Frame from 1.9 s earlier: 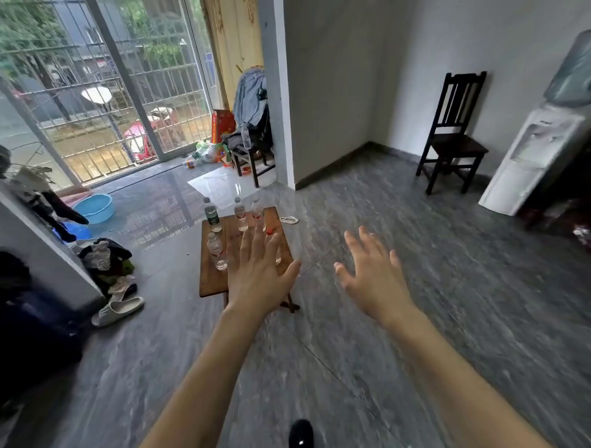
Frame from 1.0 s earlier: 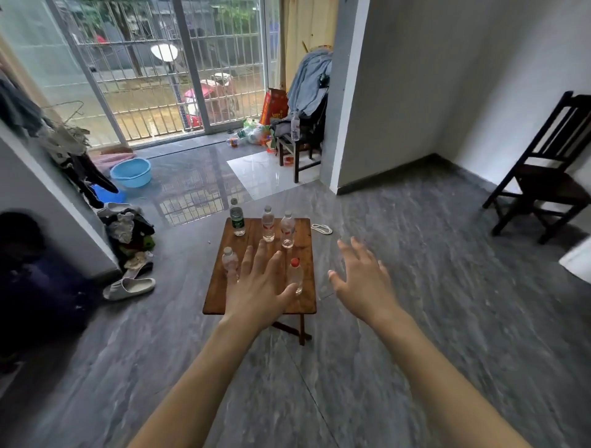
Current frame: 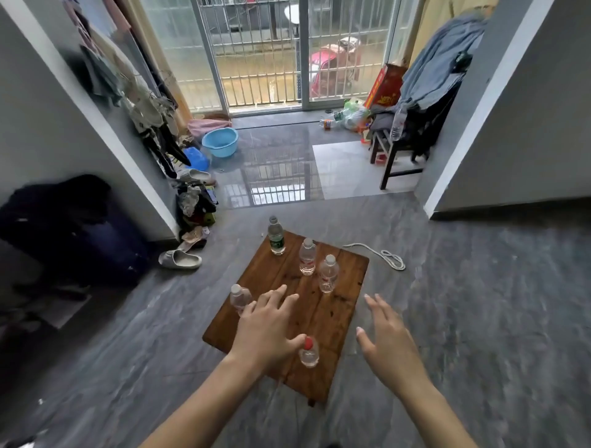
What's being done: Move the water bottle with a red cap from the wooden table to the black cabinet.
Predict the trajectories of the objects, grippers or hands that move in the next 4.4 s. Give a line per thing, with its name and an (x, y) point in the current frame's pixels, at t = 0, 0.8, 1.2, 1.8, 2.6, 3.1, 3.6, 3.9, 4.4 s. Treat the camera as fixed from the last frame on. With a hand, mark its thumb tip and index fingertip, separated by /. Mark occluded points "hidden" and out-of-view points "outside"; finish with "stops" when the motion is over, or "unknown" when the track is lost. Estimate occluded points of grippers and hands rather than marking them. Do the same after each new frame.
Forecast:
clear water bottle with red cap: (308, 351) (310, 349) (316, 306) (415, 163) hidden hidden hidden hidden hidden
left hand: (310, 330)/(299, 286) (318, 361)/(312, 332) (327, 316)/(316, 291) (441, 169)/(440, 125) unknown
right hand: (356, 326)/(367, 292) (323, 354)/(329, 340) (331, 327)/(324, 326) (432, 238)/(391, 236) outside outside outside outside unknown

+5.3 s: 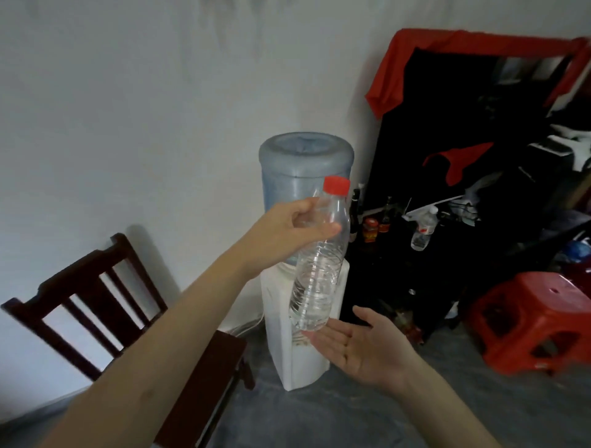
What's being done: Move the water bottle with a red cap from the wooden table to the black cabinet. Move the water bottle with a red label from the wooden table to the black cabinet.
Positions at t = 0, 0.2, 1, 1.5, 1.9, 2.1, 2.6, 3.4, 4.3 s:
clear water bottle with red cap: (320, 257) (340, 245) (403, 222) (399, 254) (402, 269) (404, 270) (400, 273) (400, 273) hidden
left hand: (338, 225)/(340, 204) (354, 223)/(356, 209) (412, 214)/(413, 202) (406, 248)/(408, 236) (407, 265)/(409, 252) (408, 266)/(410, 254) (399, 270)/(400, 247) (391, 260)/(383, 225) outside
right hand: (345, 307)/(311, 327) (357, 291)/(327, 307) (417, 256)/(399, 262) (413, 276)/(398, 283) (402, 277)/(396, 280) (404, 279)/(400, 282) (411, 276)/(409, 281) (402, 254)/(406, 233) (9, 431)/outside

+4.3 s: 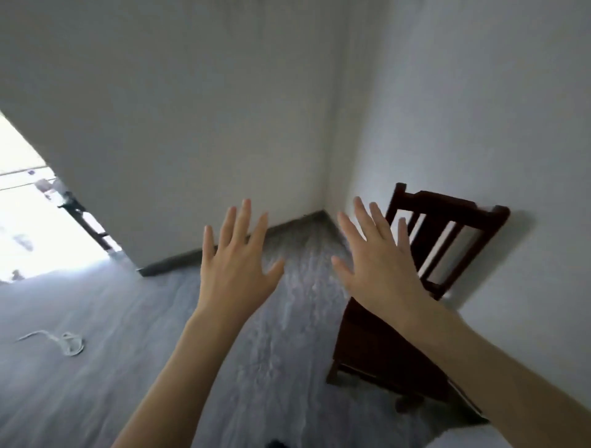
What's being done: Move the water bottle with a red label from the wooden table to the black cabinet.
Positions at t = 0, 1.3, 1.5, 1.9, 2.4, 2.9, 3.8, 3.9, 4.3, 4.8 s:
right hand: (334, 254)/(343, 210) outside outside outside outside outside outside outside outside outside

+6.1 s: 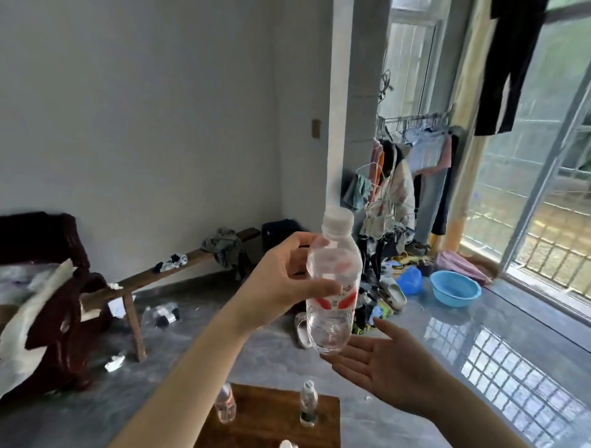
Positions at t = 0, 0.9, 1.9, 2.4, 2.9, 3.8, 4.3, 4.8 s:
white-capped water bottle with red label: (332, 282) (478, 366) hidden hidden hidden hidden hidden hidden
left hand: (336, 293)/(330, 247) (495, 377)/(502, 293) unknown
right hand: (368, 317)/(333, 344) outside unknown

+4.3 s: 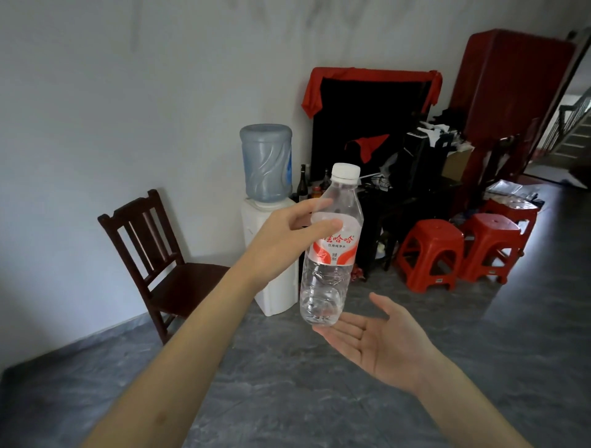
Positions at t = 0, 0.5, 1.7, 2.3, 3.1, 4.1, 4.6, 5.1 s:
white-capped water bottle with red label: (331, 246) (312, 184) (345, 146) (333, 129) (322, 145) (313, 194) (315, 198) (315, 199)
left hand: (339, 223)/(334, 202) (313, 163)/(319, 153) (346, 133)/(346, 130) (332, 119)/(333, 117) (323, 140)/(320, 136) (318, 190)/(313, 187) (319, 195)/(312, 191) (319, 172)/(314, 165)
right hand: (364, 291)/(323, 318) (337, 223)/(308, 241) (356, 171)/(339, 181) (344, 151)/(331, 159) (331, 160)/(323, 168) (320, 202)/(317, 210) (322, 195)/(322, 204) (325, 169)/(324, 175)

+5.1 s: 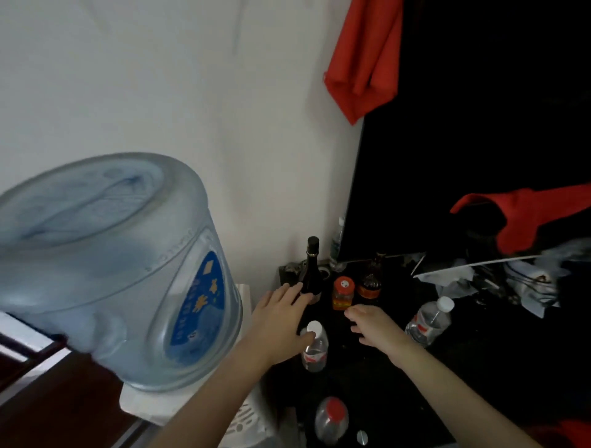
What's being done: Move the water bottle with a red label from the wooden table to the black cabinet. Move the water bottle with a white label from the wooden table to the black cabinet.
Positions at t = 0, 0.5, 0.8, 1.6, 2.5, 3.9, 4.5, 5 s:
left hand: (316, 330)/(315, 286) (282, 416)/(269, 342) outside/(197, 410) unknown
right hand: (345, 313)/(343, 318) (321, 405)/(337, 355) outside/(276, 406) unknown

